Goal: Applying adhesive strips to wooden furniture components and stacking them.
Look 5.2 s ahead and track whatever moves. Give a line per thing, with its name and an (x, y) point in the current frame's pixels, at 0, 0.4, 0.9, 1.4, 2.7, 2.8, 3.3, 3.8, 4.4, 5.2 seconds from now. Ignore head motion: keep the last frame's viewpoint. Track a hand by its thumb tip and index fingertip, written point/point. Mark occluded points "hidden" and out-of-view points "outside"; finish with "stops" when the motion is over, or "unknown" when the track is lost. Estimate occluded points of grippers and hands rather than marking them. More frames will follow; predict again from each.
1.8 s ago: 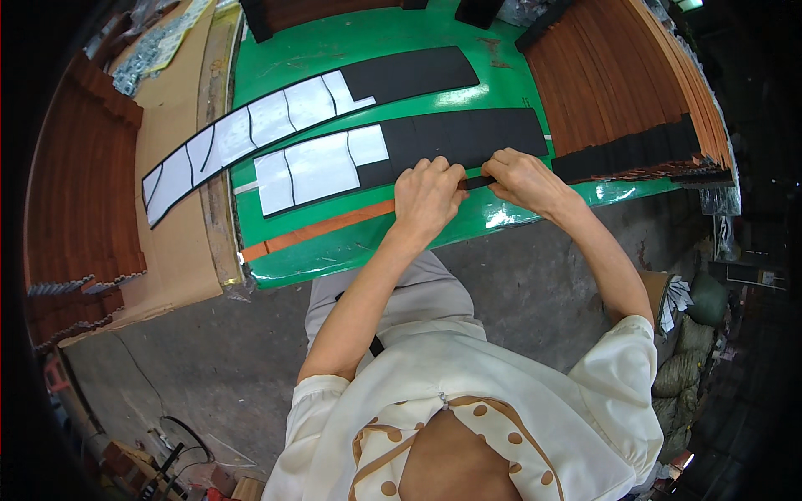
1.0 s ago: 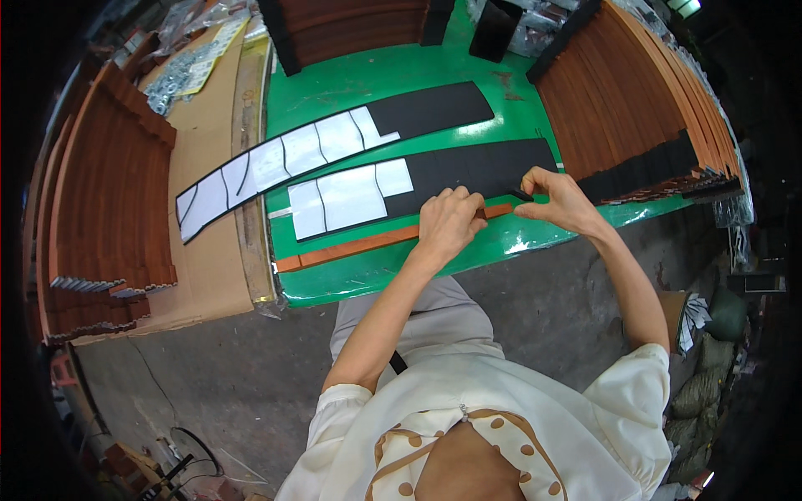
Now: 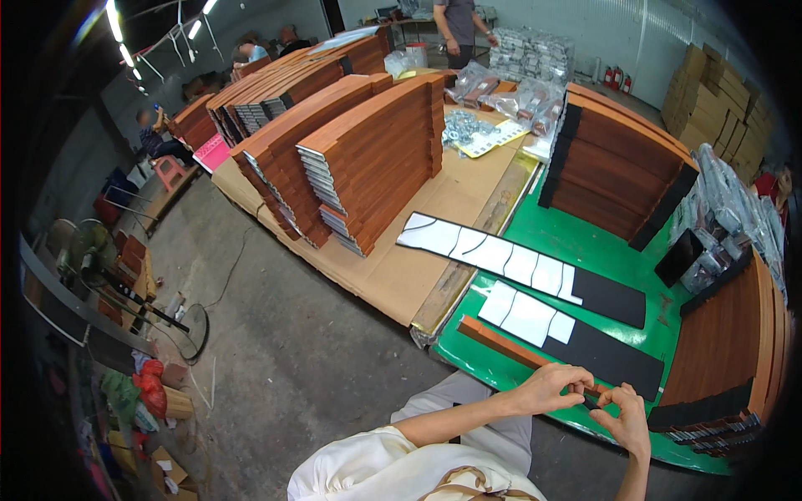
black adhesive foam strip: (590, 403) (577, 404) (576, 401) (579, 418) (601, 390) stops
left hand: (580, 400)/(594, 376) (563, 403)/(583, 376) (565, 400)/(572, 365) (574, 416)/(577, 383) (588, 391)/(588, 384) stops
right hand: (591, 419)/(602, 410) (584, 420)/(593, 406) (585, 418)/(596, 403) (584, 427)/(592, 417) (604, 399)/(608, 385) stops

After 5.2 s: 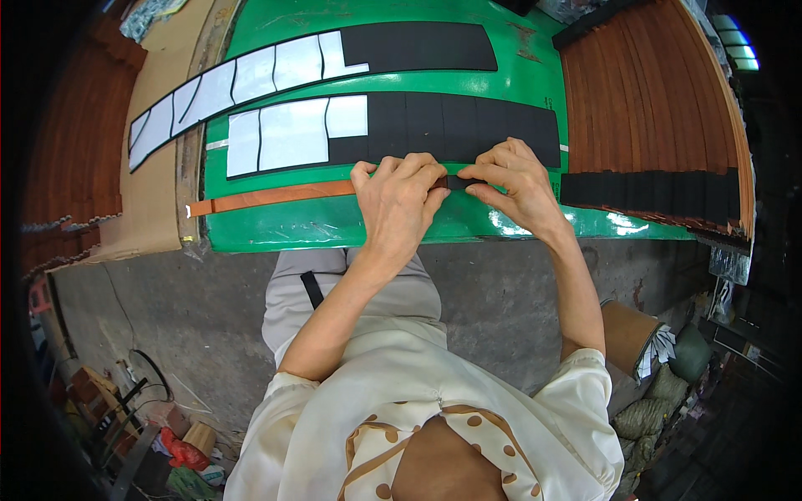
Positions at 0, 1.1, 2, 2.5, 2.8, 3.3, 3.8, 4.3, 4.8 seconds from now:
curved wooden slat: (341, 188) (342, 188) (340, 184) (340, 186) (336, 172) (326, 200) (344, 186) (324, 188) (324, 188)
left hand: (442, 191)/(438, 177) (452, 187)/(437, 177) (445, 176)/(430, 174) (443, 177)/(432, 178) (447, 168)/(433, 164) (443, 183)/(433, 184) (450, 177)/(446, 172) (310, 161)/(313, 134) (323, 122)/(326, 104)
right hand: (472, 193)/(469, 172) (471, 192)/(466, 173) (483, 184)/(483, 165) (483, 187)/(482, 170) (486, 179)/(486, 160) (468, 173)/(483, 151) (493, 166)/(496, 147) (380, 71)/(375, 65) (377, 66)/(377, 63)

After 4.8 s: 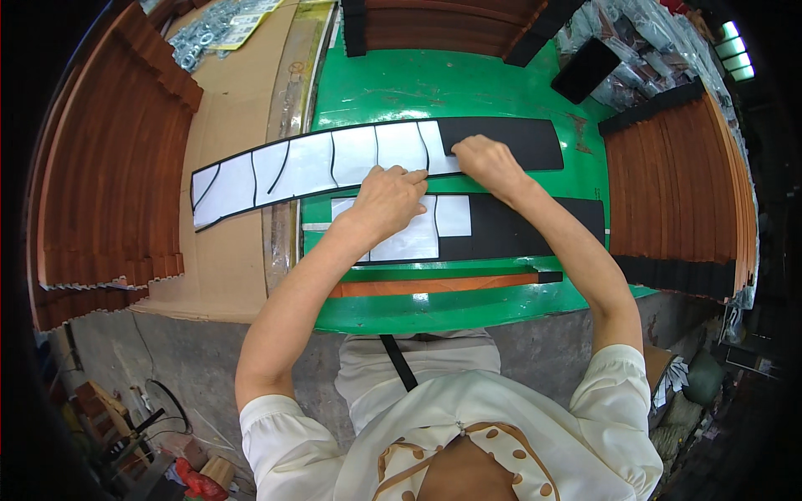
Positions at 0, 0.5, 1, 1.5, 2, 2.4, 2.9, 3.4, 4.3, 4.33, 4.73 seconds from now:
curved wooden slat: (441, 284) (441, 284) (441, 284) (441, 284) (484, 289) (482, 291) (478, 295) (473, 299) (479, 296) (484, 294) (475, 281)
black adhesive foam strip: (550, 277) (550, 277) (550, 277) (550, 277) (572, 265) (572, 264) (572, 264) (571, 264) (585, 269) (585, 269) hidden
black adhesive foam strip: (455, 162) (421, 253) (378, 353) (376, 333) (393, 306) (389, 303) (389, 303) (383, 302) (382, 305) (386, 307) hidden
left hand: (415, 211)/(415, 192) (413, 264)/(405, 249) (368, 361)/(363, 345) (328, 332)/(320, 312) (376, 312)/(368, 293) (384, 315)/(372, 295) (384, 315)/(373, 295) (382, 312)/(372, 293) (366, 305)/(360, 296) (366, 307)/(360, 296) (382, 321)/(373, 302)
right hand: (462, 158)/(462, 156) (439, 257)/(432, 250) (393, 355)/(380, 348) (393, 336)/(382, 334) (402, 318)/(395, 302) (400, 313)/(391, 300) (398, 313)/(391, 301) (397, 313)/(390, 298) (509, 274)/(518, 256) (534, 266)/(546, 248) (554, 279)/(554, 267)

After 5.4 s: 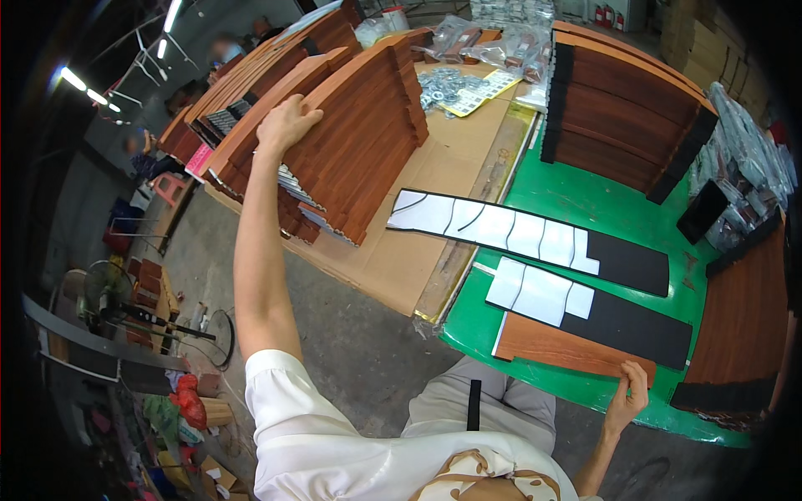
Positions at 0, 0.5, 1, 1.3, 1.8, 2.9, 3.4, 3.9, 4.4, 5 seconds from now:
curved wooden slat: (347, 75) (570, 273) (584, 361) (581, 357) (594, 357) (594, 357) (594, 357) (582, 361) stops
black adhesive foam strip: hidden hidden (573, 321) (573, 321) (570, 321) (588, 355) (606, 408) (658, 383) (650, 373) (650, 372)
left hand: (321, 111)/(300, 98) (497, 302)/(495, 271) (516, 338)/(521, 320) (503, 335)/(513, 320) (517, 309)/(535, 306) (569, 354)/(572, 351) (591, 410)/(607, 398) (624, 372)/(634, 365) (640, 375)/(642, 365) (640, 374)/(641, 366)
right hand: (625, 377)/(625, 368) (585, 355)/(584, 339) (599, 371)/(597, 357) (601, 353)/(603, 340) (567, 329)/(565, 314) (606, 370)/(605, 351) (607, 418)/(619, 407) (660, 391)/(667, 378) (655, 381)/(659, 369) (654, 380)/(658, 368)

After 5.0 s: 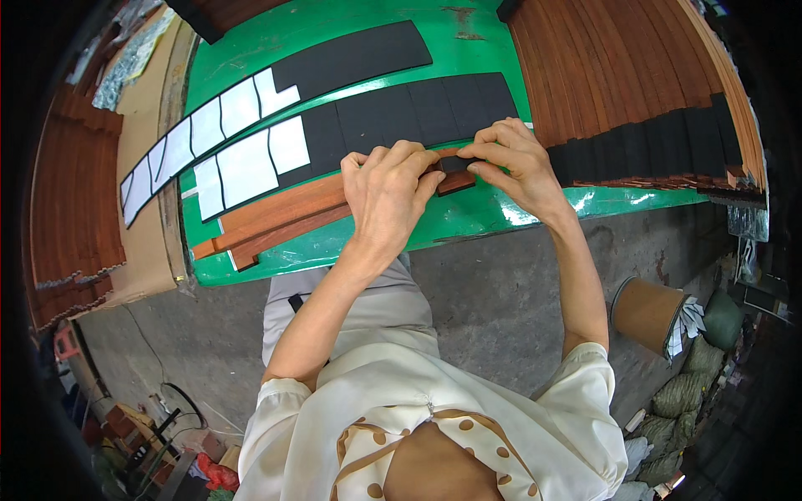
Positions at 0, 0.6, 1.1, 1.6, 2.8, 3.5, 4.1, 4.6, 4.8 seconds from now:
curved wooden slat: (341, 204) (341, 205) (343, 206) (343, 201) (258, 218) stops
black adhesive foam strip: (455, 164) (453, 166) (454, 165) (467, 160) hidden hidden (431, 168) stops
black adhesive foam strip: hidden hidden hidden hidden (297, 75) (296, 54) (215, 258) (240, 293) (224, 245)
left hand: (438, 175)/(431, 165) (439, 176)/(431, 161) (441, 174)/(434, 159) (439, 175)/(448, 159) (251, 148)/(258, 125) (248, 132)/(252, 113) (215, 268)/(201, 259) (228, 302)/(207, 278) (225, 262)/(205, 234)
right hand: (473, 171)/(466, 154) (472, 172)/(465, 154) (470, 173)/(464, 155) (477, 154)/(486, 127) (315, 82)/(311, 81) (301, 53)/(304, 57) (239, 266)/(218, 254) (254, 295)/(233, 285) (241, 254)/(221, 240)

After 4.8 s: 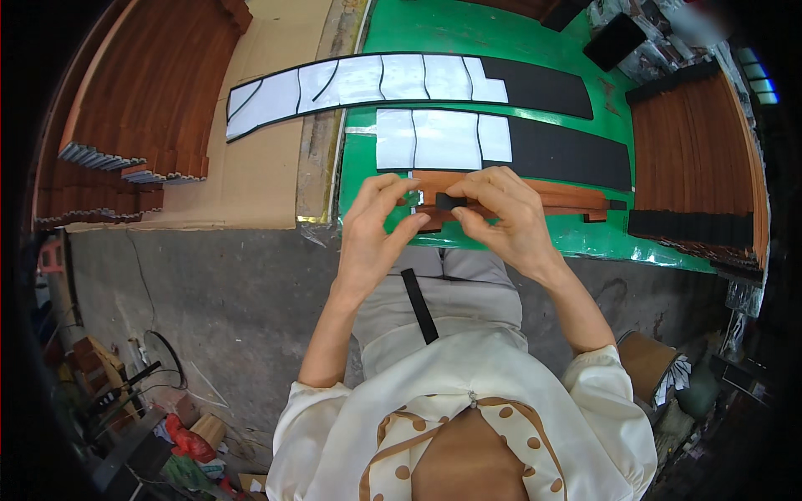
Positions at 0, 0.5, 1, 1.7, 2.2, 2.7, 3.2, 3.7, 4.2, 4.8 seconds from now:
curved wooden slat: (546, 200) (539, 200) (540, 201) (545, 199) (501, 194) (501, 190) (497, 194) (499, 198) (490, 203) (490, 203)
curved wooden slat: hidden hidden hidden hidden hidden hidden hidden hidden (532, 187) (516, 186)
black adhesive foam strip: (449, 200) (438, 200) (436, 201) (435, 195) (415, 199) hidden hidden hidden hidden hidden
left hand: (421, 219)/(410, 181) (423, 212)/(418, 188) (423, 212)/(417, 189) (419, 201)/(413, 187) (402, 194)/(396, 192) (411, 229)/(403, 196) (235, 120)/(224, 76) unknown
right hand: (463, 217)/(457, 195) (455, 212)/(446, 191) (452, 210)/(444, 190) (465, 209)/(460, 188) (567, 193)/(568, 177) (602, 214)/(608, 200) (610, 194)/(611, 181) (581, 184)/(578, 171) (551, 205)/(548, 184) (540, 198)/(542, 176)

